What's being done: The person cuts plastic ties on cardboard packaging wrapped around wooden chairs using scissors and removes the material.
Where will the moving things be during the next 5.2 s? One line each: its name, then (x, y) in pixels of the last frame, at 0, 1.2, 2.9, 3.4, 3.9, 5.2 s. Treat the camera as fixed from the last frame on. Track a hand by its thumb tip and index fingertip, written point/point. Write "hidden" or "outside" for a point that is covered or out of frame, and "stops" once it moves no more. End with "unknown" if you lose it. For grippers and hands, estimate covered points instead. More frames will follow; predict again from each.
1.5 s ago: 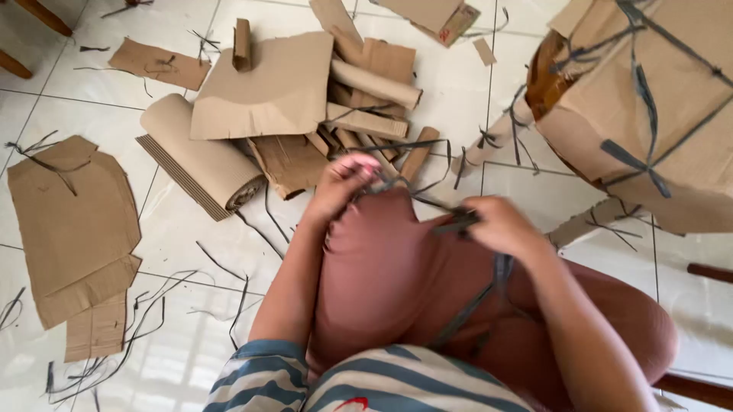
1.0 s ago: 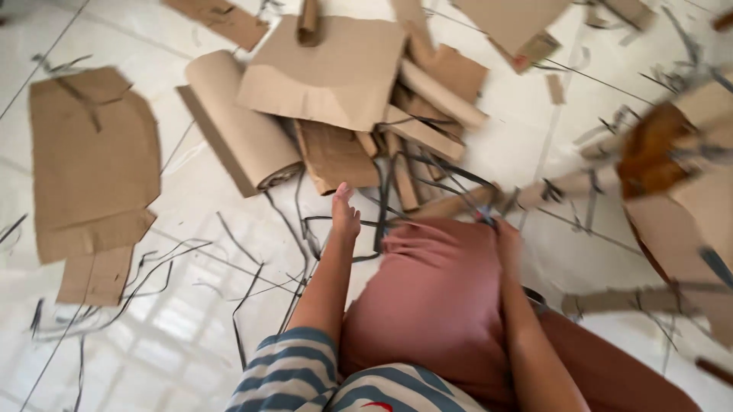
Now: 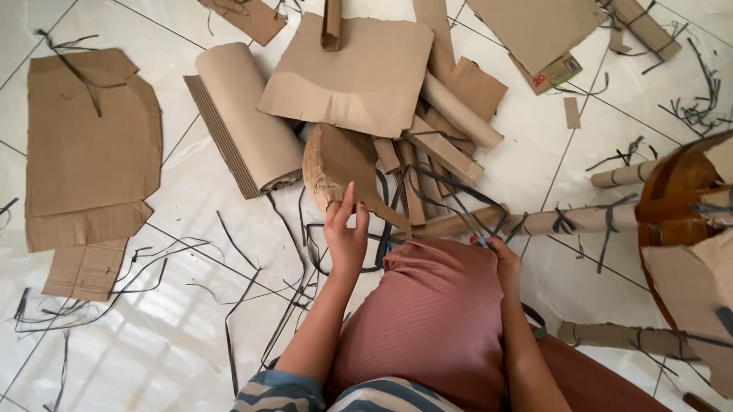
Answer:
curved folded cardboard piece with blue label: (341, 169) (637, 248) hidden hidden hidden hidden
black plastic tie string: (458, 206) (563, 267) hidden hidden hidden hidden
left hand: (359, 205)/(352, 183) (564, 298)/(535, 301) unknown
right hand: (473, 252)/(477, 237) (535, 264)/(530, 262) unknown

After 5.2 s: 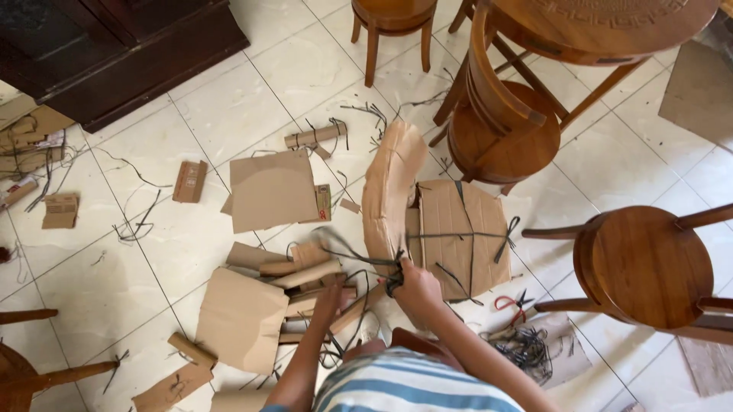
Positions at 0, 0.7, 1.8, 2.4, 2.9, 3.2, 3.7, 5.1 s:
curved folded cardboard piece with blue label: (387, 200) (386, 227) stops
black plastic tie string: (366, 261) (388, 269) (460, 240) (479, 229) (566, 255) (461, 273) (379, 275) (369, 227)
left hand: (346, 296)/(341, 303) (323, 368)/(312, 387) (368, 366)/(367, 371) (369, 328)/(363, 329) (476, 272)/(478, 283) (390, 273)/(394, 284) (340, 265)/(348, 272) (346, 222)/(361, 223)
right hand: (392, 289)/(402, 267) (429, 276)/(420, 260) (488, 265)/(480, 217) (532, 250)/(505, 233) (732, 217)/(732, 205) (614, 270)/(609, 253) (416, 241)/(415, 244) (397, 250)/(395, 225)

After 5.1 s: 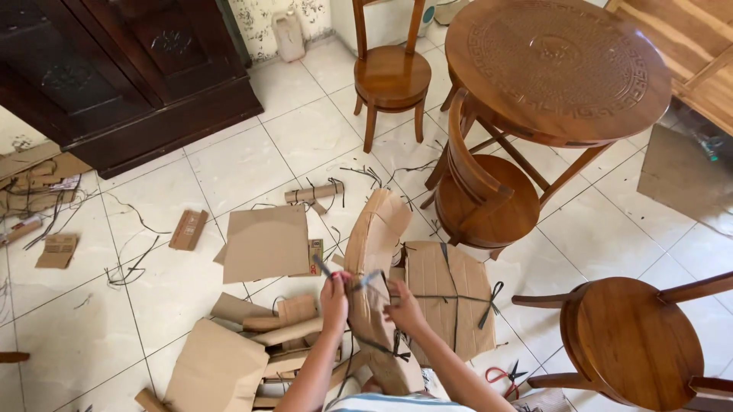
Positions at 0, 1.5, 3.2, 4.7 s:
black plastic tie string: (361, 282) (369, 305) (383, 277) (355, 273)
left hand: (339, 275)/(353, 276) (395, 294)/(396, 299) (381, 279)/(387, 292) (319, 264)/(320, 266)
right hand: (387, 306)/(388, 281) (378, 291)/(384, 306) (385, 287)/(387, 262) (379, 268)/(381, 269)

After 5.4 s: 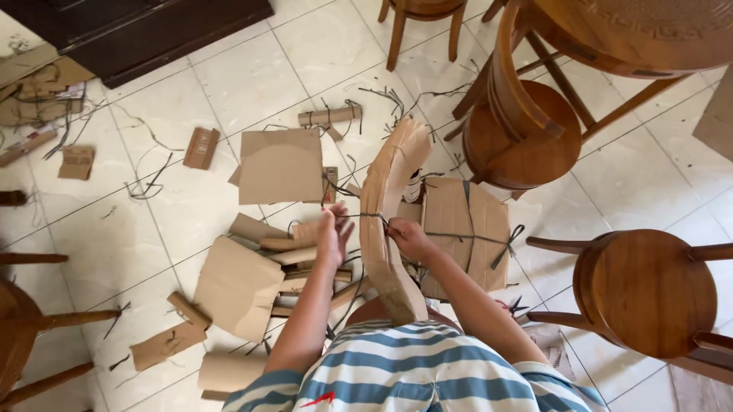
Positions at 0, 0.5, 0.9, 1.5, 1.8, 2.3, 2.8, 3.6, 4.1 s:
black plastic tie string: (366, 215) (390, 213) (367, 201) (357, 201) (362, 200) (354, 202) (354, 204) (377, 206) (381, 202)
left hand: (330, 207)/(343, 206) (377, 216)/(374, 208) (377, 214)/(376, 216) (375, 218)/(356, 200) (375, 219)/(351, 194) (370, 216)/(346, 201) (369, 217)/(348, 205) (358, 224)/(358, 212) (353, 225)/(356, 223)
right hand: (385, 230)/(390, 235) (420, 212)/(418, 214) (375, 205)/(372, 171) (379, 209)/(373, 210) (381, 210)/(376, 208) (377, 211)/(372, 211) (377, 212)/(379, 195) (407, 199)/(411, 199) (462, 173)/(457, 183)

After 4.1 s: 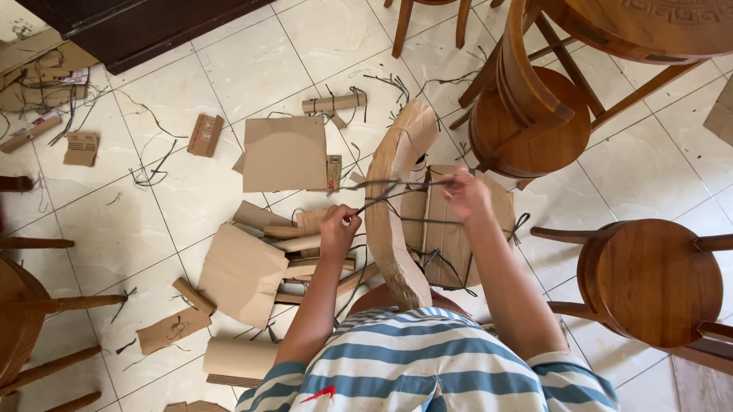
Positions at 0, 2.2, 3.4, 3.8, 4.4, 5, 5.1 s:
black plastic tie string: (384, 192) (405, 194) (405, 194) (405, 194) (405, 194) (414, 194) (406, 192)
red-handled scissors: hidden (515, 281) (508, 253) (540, 265) (583, 288) (532, 279) (514, 271)
right hand: (465, 163)/(461, 173) (480, 321)/(477, 321) (491, 258)/(500, 261) (499, 267)/(500, 273) (518, 298)/(525, 289) (521, 295)/(477, 275) (512, 287)/(466, 265)

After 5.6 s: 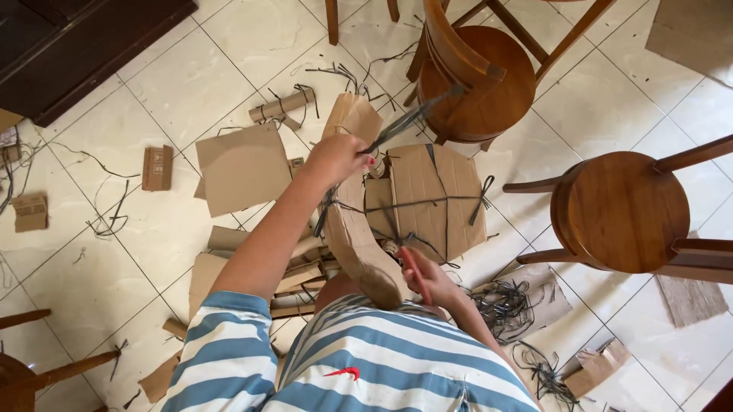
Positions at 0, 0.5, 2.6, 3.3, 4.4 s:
black plastic tie string: (372, 147) (340, 195) (324, 165) (324, 165) (367, 174)
red-handled scissors: (408, 257) (393, 257) (439, 230) (444, 209) (433, 221)
left hand: (366, 160)/(364, 165) (345, 188)/(340, 183) (395, 238)/(397, 231) (402, 223)/(402, 219) (344, 181)/(344, 157)
right hand: (405, 271)/(401, 256) (384, 279)/(395, 257) (443, 244)/(436, 238) (424, 225)/(429, 223) (404, 185)/(412, 159)

